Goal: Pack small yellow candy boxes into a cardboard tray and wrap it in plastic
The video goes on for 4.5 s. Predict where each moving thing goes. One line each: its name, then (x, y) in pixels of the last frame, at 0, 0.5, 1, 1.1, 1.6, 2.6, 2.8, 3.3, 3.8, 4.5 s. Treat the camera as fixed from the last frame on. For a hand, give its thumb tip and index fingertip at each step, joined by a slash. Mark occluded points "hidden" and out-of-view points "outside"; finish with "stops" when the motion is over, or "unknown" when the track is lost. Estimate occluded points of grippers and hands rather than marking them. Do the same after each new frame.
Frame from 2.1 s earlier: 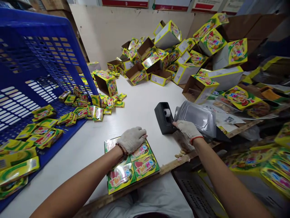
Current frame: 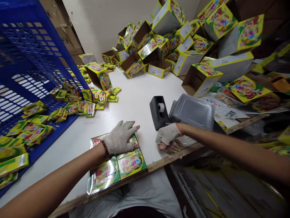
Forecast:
cardboard tray of yellow candy boxes: (116, 162) (115, 161) (118, 154) (118, 154) (111, 160) (109, 163) (110, 161) (111, 161) (114, 158) (114, 142)
clear plastic lid: (116, 161) (114, 161) (118, 153) (118, 153) (111, 158) (109, 161) (110, 160) (111, 160) (114, 157) (114, 141)
left hand: (138, 147)/(138, 128) (135, 144)/(135, 127) (98, 163)/(98, 147) (95, 166)/(93, 150) (93, 193)/(96, 192) (89, 194)/(92, 197) (89, 193)/(93, 199) (92, 193)/(98, 191) (112, 184)/(107, 185) (96, 149)/(95, 155)
right hand: (159, 153)/(163, 149) (207, 114)/(211, 112) (162, 126)/(159, 111) (149, 152)/(141, 136) (103, 187)/(90, 178) (169, 124)/(172, 127) (165, 133)/(169, 137) (103, 204)/(114, 192) (107, 199)/(112, 191) (123, 154)/(123, 137)

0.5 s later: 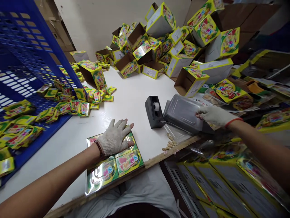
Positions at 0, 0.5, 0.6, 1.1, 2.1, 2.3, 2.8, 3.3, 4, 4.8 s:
cardboard tray of yellow candy boxes: (114, 159) (117, 152) (116, 151) (110, 157) (109, 160) (110, 158) (110, 158) (113, 155) (113, 140) (117, 140)
clear plastic lid: (113, 158) (117, 151) (116, 151) (110, 156) (109, 158) (110, 157) (110, 157) (113, 155) (112, 139) (116, 138)
left hand: (133, 142)/(132, 125) (96, 161)/(96, 146) (94, 164)/(91, 149) (93, 190)/(95, 189) (89, 191)/(91, 194) (88, 191)/(93, 196) (92, 191)/(97, 189) (112, 181)/(107, 182) (94, 147)/(93, 153) (102, 166)/(103, 167)
right hand: (199, 112)/(202, 110) (159, 123)/(156, 109) (147, 148)/(139, 133) (103, 184)/(89, 177) (166, 121)/(168, 124) (162, 130)/(165, 134) (104, 199)/(113, 188) (108, 196)/(112, 187) (122, 151)/(122, 135) (123, 163)/(108, 162)

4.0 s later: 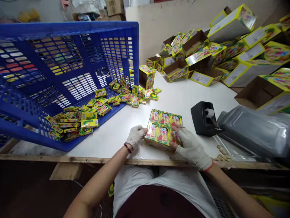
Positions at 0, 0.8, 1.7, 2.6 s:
left hand: (149, 128)/(145, 133) (153, 144)/(153, 145) (155, 143)/(158, 144) (156, 145)/(164, 140)
right hand: (171, 140)/(171, 127) (169, 151)/(158, 143) (221, 129)/(220, 133) (165, 148)/(165, 150)

